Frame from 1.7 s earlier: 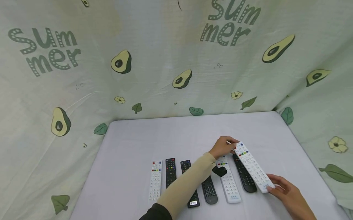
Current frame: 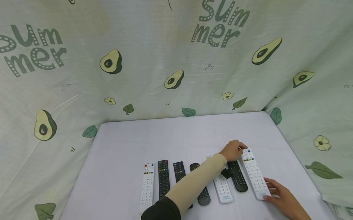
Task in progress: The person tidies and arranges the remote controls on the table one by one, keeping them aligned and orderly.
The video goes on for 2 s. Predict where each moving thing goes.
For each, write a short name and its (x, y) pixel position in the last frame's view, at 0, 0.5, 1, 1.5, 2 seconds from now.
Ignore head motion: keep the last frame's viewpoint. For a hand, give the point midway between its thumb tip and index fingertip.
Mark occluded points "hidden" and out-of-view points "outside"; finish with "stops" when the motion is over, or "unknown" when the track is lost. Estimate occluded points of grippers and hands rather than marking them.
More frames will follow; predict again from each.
left hand: (248, 151) (250, 154) (249, 156) (229, 151) (210, 144)
right hand: (268, 192) (268, 193) (270, 194) (269, 188) (262, 174)

